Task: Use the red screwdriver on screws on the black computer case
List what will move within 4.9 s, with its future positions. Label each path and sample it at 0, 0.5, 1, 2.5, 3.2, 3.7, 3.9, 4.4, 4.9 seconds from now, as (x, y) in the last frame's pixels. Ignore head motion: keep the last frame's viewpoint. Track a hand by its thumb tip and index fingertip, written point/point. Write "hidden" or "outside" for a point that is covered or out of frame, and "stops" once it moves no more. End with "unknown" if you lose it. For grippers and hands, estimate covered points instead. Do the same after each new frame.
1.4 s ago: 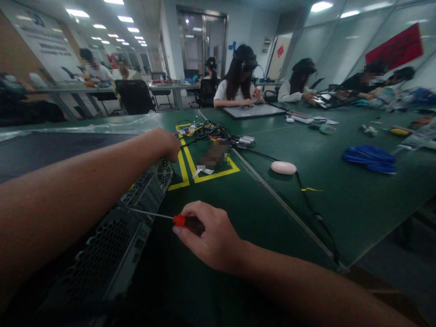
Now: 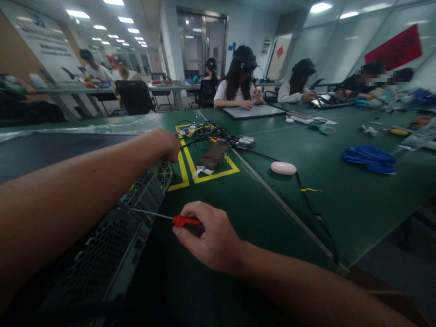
left hand: (172, 163)/(174, 159) (176, 163)/(175, 154) (191, 161)/(182, 141) (174, 157)/(167, 152) (173, 157)/(167, 152) (183, 162)/(175, 150) (180, 162)/(174, 152) (174, 163)/(170, 154) (174, 162)/(172, 154)
right hand: (170, 231)/(174, 223) (170, 227)/(172, 222) (172, 225)/(175, 218) (171, 228)/(173, 223) (171, 230)/(173, 221) (172, 228)/(170, 221) (168, 234)/(170, 215) (168, 231)/(171, 224) (169, 230)/(172, 224)

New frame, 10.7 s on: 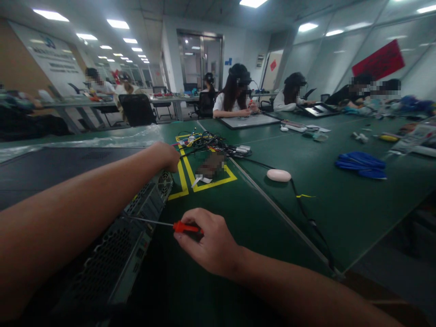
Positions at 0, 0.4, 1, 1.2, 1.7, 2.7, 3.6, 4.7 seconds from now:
left hand: (172, 174)/(174, 167) (171, 171)/(173, 166) (178, 173)/(173, 161) (174, 168)/(169, 160) (175, 170)/(170, 159) (173, 168)/(168, 162) (177, 173)/(175, 159) (176, 173)/(173, 161)

